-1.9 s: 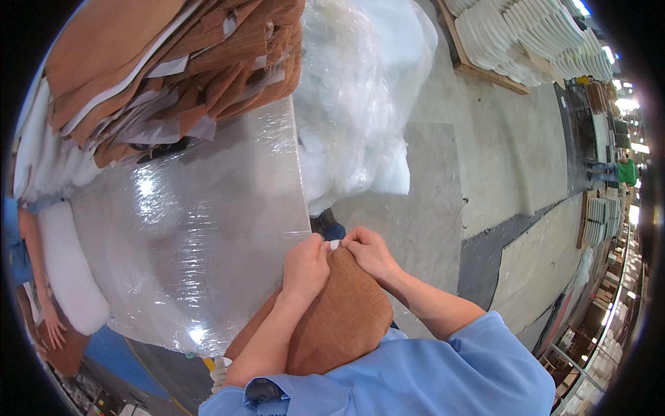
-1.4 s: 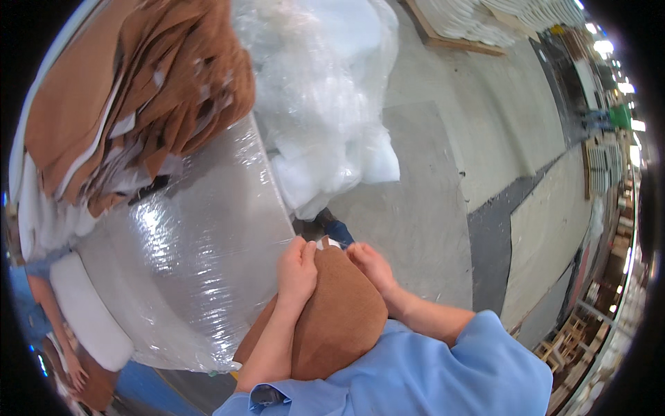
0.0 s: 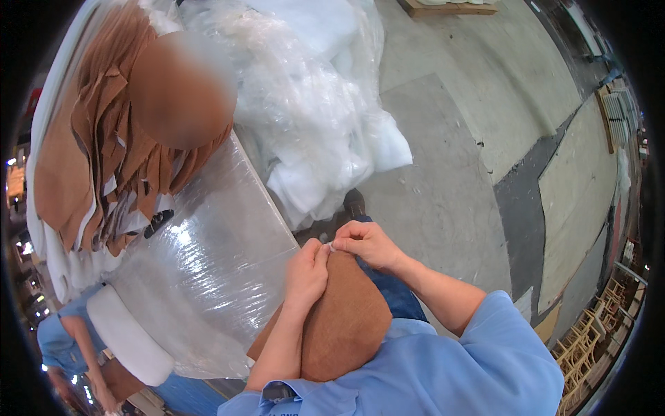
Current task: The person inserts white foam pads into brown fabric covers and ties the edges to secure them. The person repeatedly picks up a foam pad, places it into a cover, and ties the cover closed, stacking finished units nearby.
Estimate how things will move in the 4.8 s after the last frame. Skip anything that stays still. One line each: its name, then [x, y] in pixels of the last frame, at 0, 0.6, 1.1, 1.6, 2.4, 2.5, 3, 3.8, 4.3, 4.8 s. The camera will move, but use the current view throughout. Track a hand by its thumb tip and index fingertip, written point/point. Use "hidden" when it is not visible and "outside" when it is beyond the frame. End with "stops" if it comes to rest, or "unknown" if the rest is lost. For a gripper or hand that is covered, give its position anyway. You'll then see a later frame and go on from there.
brown fabric cover with foam pad inside: [335, 317] [351, 311] [346, 314] [345, 313] [310, 316] [305, 314] [306, 321] [260, 334] [222, 342] [282, 349]
left hand: [327, 245]/[321, 256] [344, 234]/[340, 245] [339, 241]/[332, 252] [334, 239]/[335, 236] [281, 321]/[280, 304] [272, 333]/[272, 318] [262, 324]/[268, 317] [235, 367]/[235, 356] [190, 340]/[192, 326] [268, 335]/[271, 321]
right hand: [335, 241]/[334, 244] [346, 242]/[349, 249] [346, 235]/[348, 244] [342, 249]/[337, 255] [370, 209]/[346, 218] [371, 214]/[342, 223] [319, 212]/[307, 236] [275, 325]/[237, 300] [274, 378]/[253, 343] [306, 314]/[315, 281]

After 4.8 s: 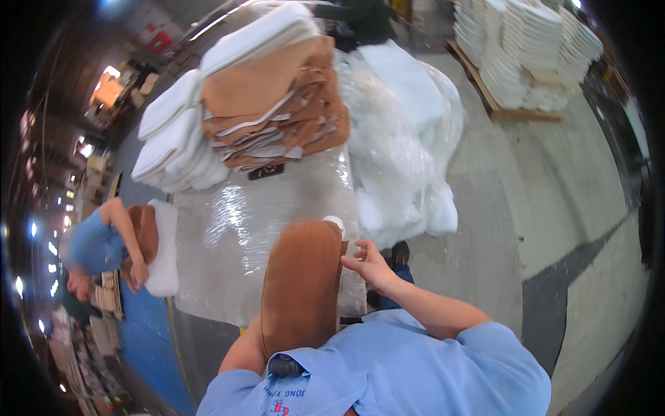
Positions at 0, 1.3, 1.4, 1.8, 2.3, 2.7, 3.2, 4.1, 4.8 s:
brown fabric cover with foam pad inside: [302, 289] [341, 280] [342, 286] [348, 289] [350, 293] [345, 283] [343, 271] [344, 258] [351, 266]
left hand: [302, 267]/[308, 265] [314, 263]/[318, 268] [319, 266]/[327, 275] [327, 260]/[327, 259] [322, 281]/[319, 283] [352, 240]/[349, 248] [332, 242]/[332, 253] [371, 217]/[371, 221] [370, 238]/[372, 235]
right hand: [341, 256]/[356, 247] [372, 249]/[365, 249] [372, 248]/[364, 248] [367, 260]/[358, 262] [373, 252]/[361, 259] [373, 247]/[359, 256] [387, 231]/[379, 242] [374, 225]/[374, 236] [381, 249]/[377, 241]

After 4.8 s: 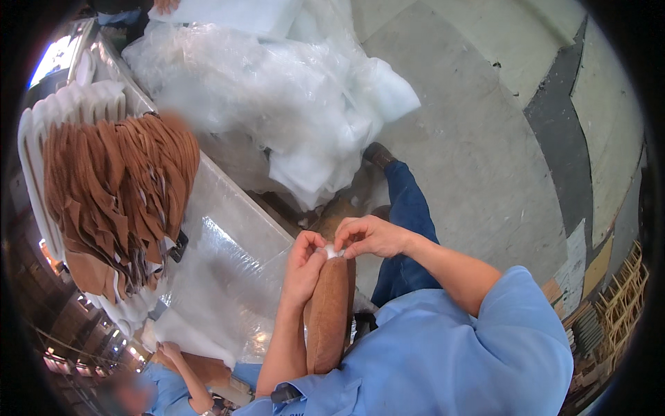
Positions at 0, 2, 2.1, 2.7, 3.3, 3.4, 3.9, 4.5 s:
brown fabric cover with foam pad inside: [328, 312] [339, 307] [340, 306] [367, 299] [386, 298] [384, 296] [380, 293] [363, 303]
left hand: [325, 251]/[324, 244] [356, 241]/[349, 244] [354, 239]/[348, 244] [350, 232]/[347, 235] [361, 238]/[363, 236] [358, 237]/[360, 237] [351, 233]/[351, 230] [323, 290]/[316, 292]
right hand: [346, 256]/[335, 248] [360, 221]/[352, 231] [358, 220]/[351, 230] [347, 232]/[348, 233] [357, 229]/[352, 236] [356, 229]/[350, 236] [351, 230]/[346, 238] [329, 236]/[342, 247]

